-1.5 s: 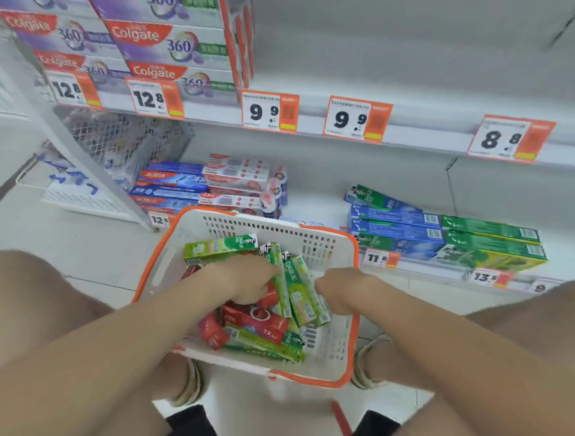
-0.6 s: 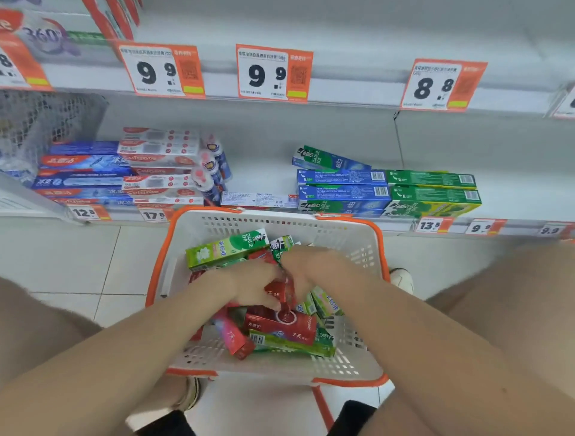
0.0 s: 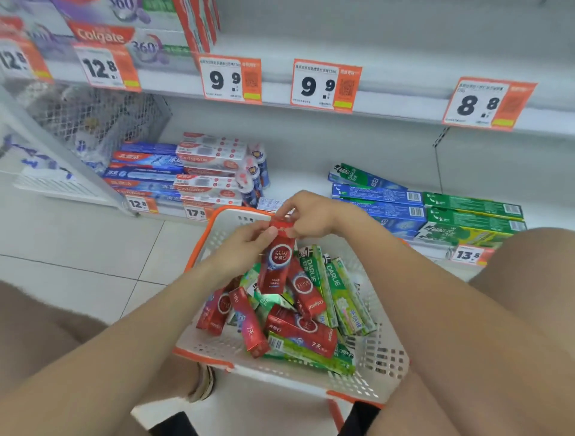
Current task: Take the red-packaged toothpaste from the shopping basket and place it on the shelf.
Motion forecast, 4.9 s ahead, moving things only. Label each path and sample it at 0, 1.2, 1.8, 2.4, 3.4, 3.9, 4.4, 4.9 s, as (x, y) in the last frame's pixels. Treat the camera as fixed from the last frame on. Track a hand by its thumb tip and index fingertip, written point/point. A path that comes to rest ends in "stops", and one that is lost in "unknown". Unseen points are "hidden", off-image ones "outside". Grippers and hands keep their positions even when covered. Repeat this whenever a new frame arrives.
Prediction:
red Colgate toothpaste box: (278, 256) outside outside outside stops
red Colgate toothpaste box: (305, 288) (305, 288) (305, 288) (305, 288) (296, 242) (292, 122) outside outside
left hand: (275, 230)/(282, 234) (218, 46)/(225, 60) (219, 82)/(200, 66) (229, 159)/(218, 158) (295, 233)/(294, 226) (284, 106)/(292, 93) (242, 36)/(233, 10) (190, 19)/outside
right hand: (288, 235)/(279, 223) (280, 12)/outside (207, 13)/outside (270, 156)/(254, 155) (319, 182)/(301, 175) (308, 89)/(299, 52) outside (232, 1)/outside

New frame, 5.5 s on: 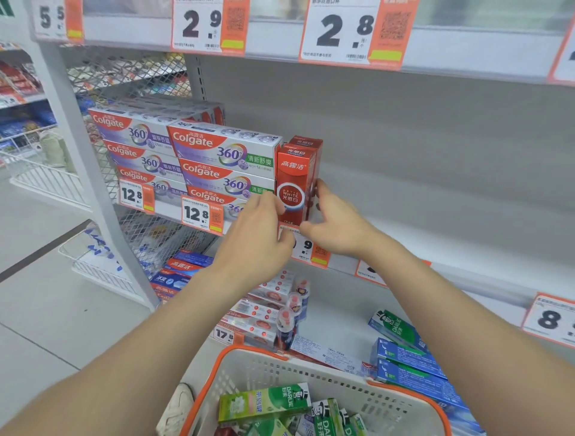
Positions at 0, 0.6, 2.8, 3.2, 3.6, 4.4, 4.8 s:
red Colgate toothpaste box: outside outside (370, 433) (381, 366) (376, 248) (317, 192) (317, 192)
red Colgate toothpaste box: outside outside outside (365, 435) (337, 296) (315, 227) (404, 181)
left hand: (285, 227)/(282, 211) (319, 425)/(308, 417) outside (338, 367)/(337, 346) (325, 253)/(329, 235) (300, 175)/(301, 160) (300, 181)/(305, 153)
right hand: (300, 224)/(303, 189) (368, 419)/(375, 429) outside/(368, 406) (384, 372)/(390, 338) (398, 245)/(419, 215) (364, 190)/(362, 164) (402, 180)/(422, 157)

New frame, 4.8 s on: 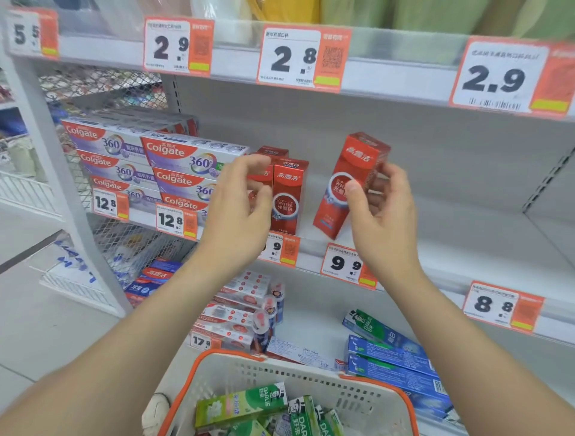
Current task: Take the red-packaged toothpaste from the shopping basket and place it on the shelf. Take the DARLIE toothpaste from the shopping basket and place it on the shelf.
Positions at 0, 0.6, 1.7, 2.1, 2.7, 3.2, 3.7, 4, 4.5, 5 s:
red Colgate toothpaste box: (350, 185) (300, 160) hidden hidden hidden (301, 158) stops
red Colgate toothpaste box: outside outside outside outside outside outside (356, 219) (336, 209) (314, 202) (306, 202)
left hand: (263, 186)/(267, 161) (248, 194)/(261, 151) outside unknown
right hand: (351, 185)/(368, 165) (291, 189)/(292, 172) outside outside/(263, 434) (269, 427)/(262, 409) (299, 385)/(286, 344) (362, 216)/(379, 183) (340, 202)/(353, 176) (313, 230)/(329, 200) (381, 363)/(394, 369)

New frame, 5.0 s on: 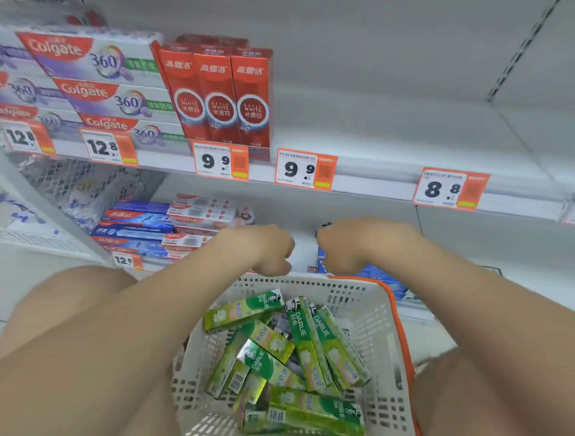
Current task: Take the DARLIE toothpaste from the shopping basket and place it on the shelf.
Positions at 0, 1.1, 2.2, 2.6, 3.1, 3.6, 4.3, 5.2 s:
green DARLIE toothpaste box: (243, 310) (316, 303) (371, 111) (338, 144) (346, 150) stops
pair of green DARLIE toothpaste boxes: (323, 346) (323, 346) (323, 346) (323, 346) (323, 346) (355, 367) (360, 337) (415, 87)
left hand: (286, 262)/(277, 256) (346, 301)/(337, 288) (282, 92)/(306, 139) (310, 152)/(310, 152) (331, 301)/(330, 297) (330, 346)/(362, 338) (340, 360)/(338, 317) (358, 124)/(351, 61)
right hand: (337, 257)/(347, 259) (388, 283)/(406, 281) (405, 102)/(413, 109) (363, 129)/(378, 144) (372, 248)/(362, 252) (377, 297)/(364, 291) (391, 297)/(379, 276) (392, 132)/(429, 118)

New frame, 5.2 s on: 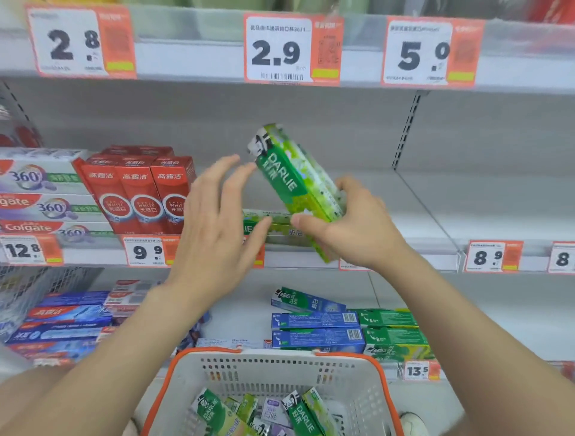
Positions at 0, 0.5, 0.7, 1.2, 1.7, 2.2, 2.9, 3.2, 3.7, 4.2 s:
pair of green DARLIE toothpaste boxes: (301, 187) (299, 175) (277, 195) (284, 206) (262, 203) (259, 202) (255, 203) (248, 203) stops
green DARLIE toothpaste box: (220, 416) (220, 416) (220, 416) (220, 416) (220, 416) (220, 416) (220, 416) (220, 416) (213, 415) (208, 429)
left hand: (265, 216)/(249, 169) (275, 231)/(278, 215) (273, 233)/(271, 213) (277, 233)/(263, 205) (272, 236)/(239, 209) (272, 235)/(238, 207) (266, 248)/(252, 216) (278, 321)/(275, 308) outside/(248, 425) outside/(247, 425)
right hand: (295, 219)/(327, 202) (305, 197)/(322, 162) (283, 205)/(289, 182) (322, 194)/(322, 198) (304, 194)/(291, 191) (301, 201)/(285, 197) (297, 218)/(290, 209) (298, 336)/(311, 340) (323, 431)/(318, 432) (303, 410)/(290, 403)

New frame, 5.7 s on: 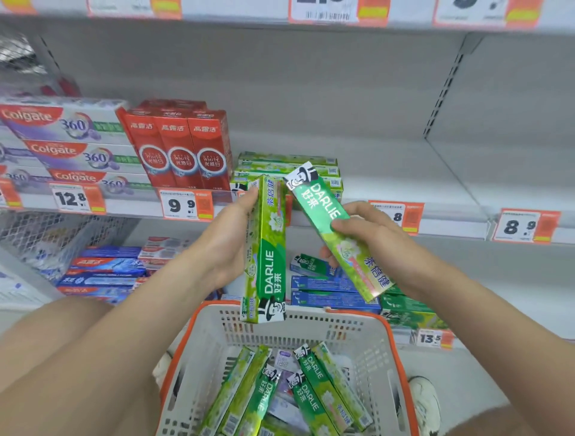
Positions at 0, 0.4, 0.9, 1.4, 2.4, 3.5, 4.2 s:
green DARLIE toothpaste box: (340, 231) (308, 146) (283, 142) (272, 147) (276, 149) (276, 149) hidden
green DARLIE toothpaste box: (268, 249) (255, 230) (251, 226) (254, 215) (305, 175) (280, 139) (290, 150)
left hand: (262, 190)/(288, 203) (287, 191)/(276, 190) (273, 190)/(263, 184) (272, 188)/(275, 178) (278, 177)/(267, 158) (284, 199)/(279, 181) (291, 409)/(287, 397)
right hand: (332, 223)/(330, 222) (329, 167)/(330, 137) (317, 147)/(303, 118) (296, 152)/(289, 138) (333, 140)/(334, 158) (319, 151)/(307, 128) (346, 368)/(336, 360)

